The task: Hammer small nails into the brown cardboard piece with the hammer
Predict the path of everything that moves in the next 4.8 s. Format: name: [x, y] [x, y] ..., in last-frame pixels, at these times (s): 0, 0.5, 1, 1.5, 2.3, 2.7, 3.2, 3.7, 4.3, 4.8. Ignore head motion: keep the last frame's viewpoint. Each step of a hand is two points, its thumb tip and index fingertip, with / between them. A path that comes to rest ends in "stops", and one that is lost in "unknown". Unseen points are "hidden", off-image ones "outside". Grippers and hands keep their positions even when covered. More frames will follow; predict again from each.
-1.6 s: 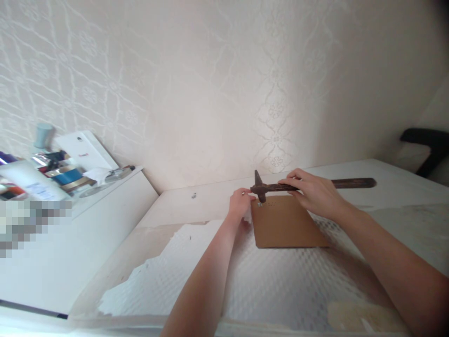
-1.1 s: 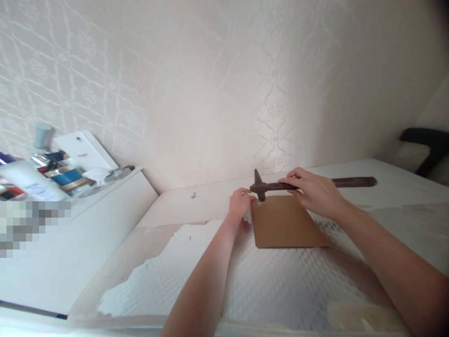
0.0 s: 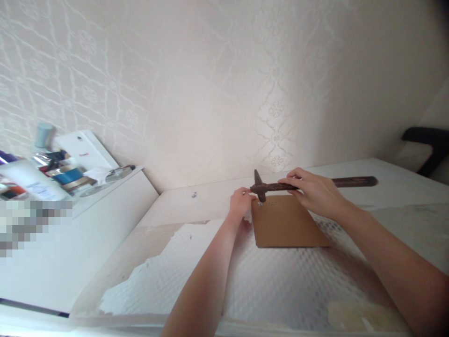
hammer with dark wooden handle: [309, 184] [310, 183] [308, 184] [310, 183] [308, 184] [303, 187] [302, 188] [310, 185] [331, 188] [342, 196]
right hand: [294, 187]/[280, 184] [293, 186]/[280, 183] [293, 187]/[280, 184] [294, 187]/[280, 184] [293, 187]/[280, 184] [290, 189]/[276, 186] [291, 190]/[275, 186] [292, 188]/[280, 184] [308, 181]/[304, 169] [318, 188]/[319, 178]

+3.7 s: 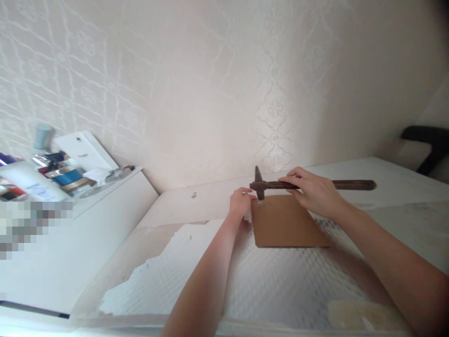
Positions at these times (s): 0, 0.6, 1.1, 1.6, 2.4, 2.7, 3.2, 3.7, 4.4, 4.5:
hammer with dark wooden handle: [309, 184] [330, 188] [341, 195] [341, 199] stops
brown cardboard piece: [286, 221] [286, 221] [286, 221] [286, 221] [286, 221] [286, 221] [286, 221] [286, 221] [279, 228] [280, 229]
left hand: [247, 197]/[252, 193] [247, 198]/[252, 193] [247, 198]/[252, 193] [247, 198]/[252, 193] [193, 191]/[192, 192] [195, 194]/[195, 193] [240, 184]/[240, 185] [245, 189]/[247, 194] [258, 200]/[260, 200] [259, 200]/[261, 201]
right hand: [291, 187]/[279, 184] [307, 181]/[304, 169] [317, 187]/[318, 178] [275, 199]/[272, 193] [274, 198]/[270, 193] [274, 198]/[270, 193] [273, 198]/[269, 193] [274, 198]/[270, 193] [270, 204]/[265, 199] [269, 205]/[262, 200]

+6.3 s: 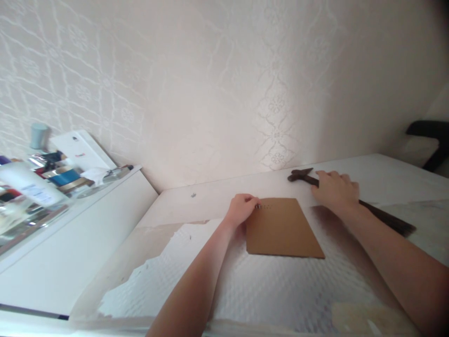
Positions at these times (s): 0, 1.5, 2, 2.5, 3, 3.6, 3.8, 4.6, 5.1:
hammer with dark wooden handle: [346, 197] [306, 184] stops
left hand: [257, 200]/[261, 208] [246, 183]/[263, 199] [244, 183]/[262, 202] [245, 181]/[262, 199] [245, 198]/[247, 196] [249, 205]/[248, 203] stops
right hand: [315, 183]/[317, 175] [290, 188]/[276, 183] stops

